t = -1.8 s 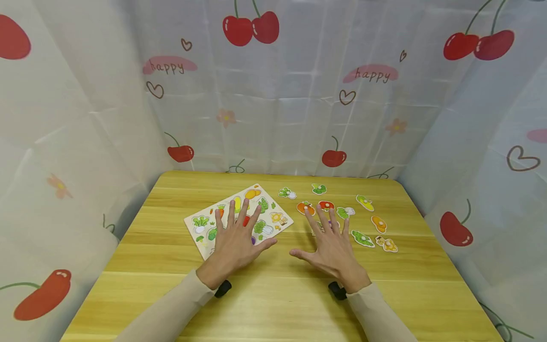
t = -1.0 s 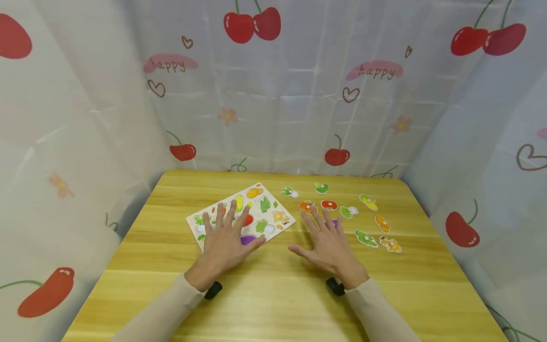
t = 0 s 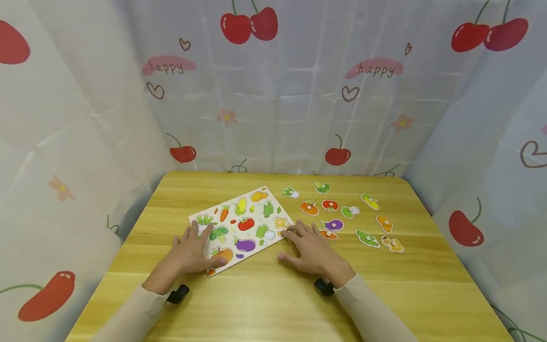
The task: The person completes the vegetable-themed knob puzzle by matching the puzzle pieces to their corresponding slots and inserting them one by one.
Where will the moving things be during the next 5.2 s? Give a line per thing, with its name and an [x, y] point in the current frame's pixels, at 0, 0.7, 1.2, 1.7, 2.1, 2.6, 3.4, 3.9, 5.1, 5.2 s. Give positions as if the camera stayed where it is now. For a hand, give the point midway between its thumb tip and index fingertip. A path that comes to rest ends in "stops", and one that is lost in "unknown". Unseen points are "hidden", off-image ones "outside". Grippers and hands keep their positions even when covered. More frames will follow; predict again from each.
wooden vegetable puzzle board: [243, 226] [262, 227] [275, 227] stops
white radish puzzle piece: [291, 192] [291, 192] [291, 192] [291, 192] [291, 192] [291, 192] [307, 190] [303, 189] [272, 195] [266, 197]
left hand: [221, 242] [228, 240] [239, 235] stops
right hand: [282, 245] [303, 254] [317, 257] [320, 256] [325, 248] [331, 214] [311, 192] [310, 190] [273, 196] [268, 197]

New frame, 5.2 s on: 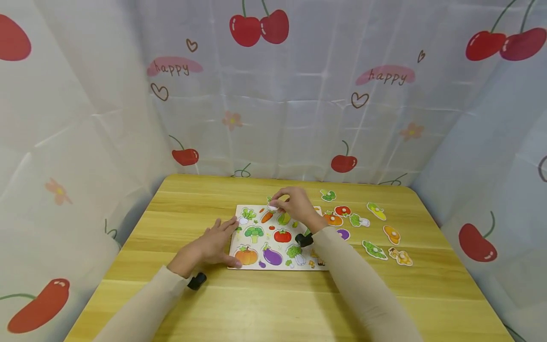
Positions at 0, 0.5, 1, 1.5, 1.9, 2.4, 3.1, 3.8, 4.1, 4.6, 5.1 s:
white radish puzzle piece: [273, 204] [249, 214] stops
right hand: [273, 204] [252, 213] [246, 216] [246, 217] [247, 217] [255, 216] [280, 208] [327, 210] [337, 219] [341, 244] [344, 248]

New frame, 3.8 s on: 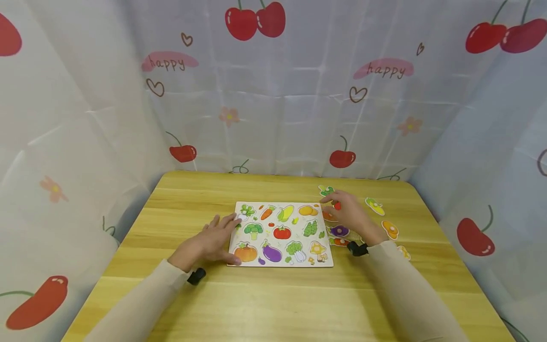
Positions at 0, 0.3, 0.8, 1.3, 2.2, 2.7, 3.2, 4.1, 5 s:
orange carrot puzzle piece: [339, 241] [339, 241] [339, 241] [340, 243] [338, 232] [327, 215] [313, 206] [284, 206] [266, 213]
right hand: [325, 206] [336, 215] [339, 240] [342, 244] [341, 233] [328, 219] [313, 209] [285, 207] [267, 214]

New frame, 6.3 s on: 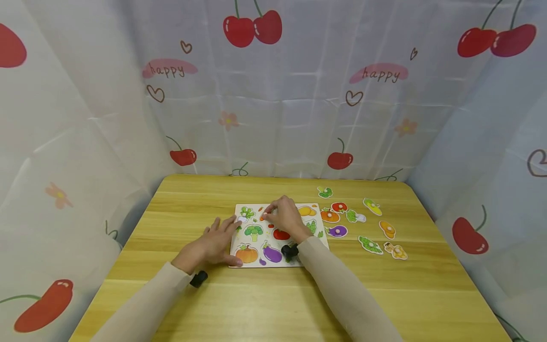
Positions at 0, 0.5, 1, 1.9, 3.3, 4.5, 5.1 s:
yellow corn puzzle piece: [372, 206] [372, 206] [372, 206] [372, 206] [370, 205] [361, 200] [345, 201]
right hand: [266, 217] [270, 214] [283, 213] [320, 213] [375, 207] [365, 200] [349, 199]

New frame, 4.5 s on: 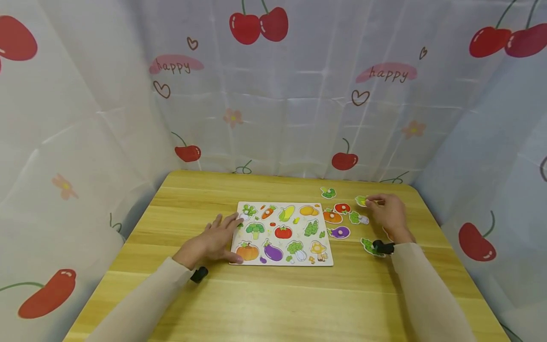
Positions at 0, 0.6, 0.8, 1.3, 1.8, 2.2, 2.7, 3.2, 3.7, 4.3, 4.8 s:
yellow corn puzzle piece: [365, 201] [348, 202] [342, 202] [327, 202] [313, 204] [302, 207] [290, 211] [286, 215] stops
right hand: [369, 201] [353, 200] [346, 200] [331, 201] [317, 203] [306, 205] [295, 209] [291, 212] stops

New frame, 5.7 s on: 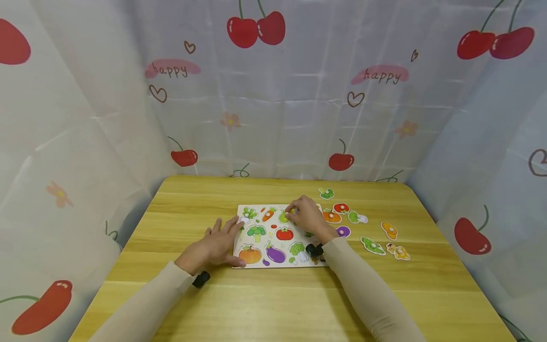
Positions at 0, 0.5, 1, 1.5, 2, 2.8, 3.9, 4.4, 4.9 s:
orange-brown potato puzzle piece: [390, 230] [390, 230] [390, 230] [390, 230] [390, 230] [390, 230] [387, 230] [383, 227] [374, 221]
right hand: [288, 215] [292, 214] [297, 212] [306, 213] [323, 216] [348, 223] [390, 231] [387, 228] [377, 222]

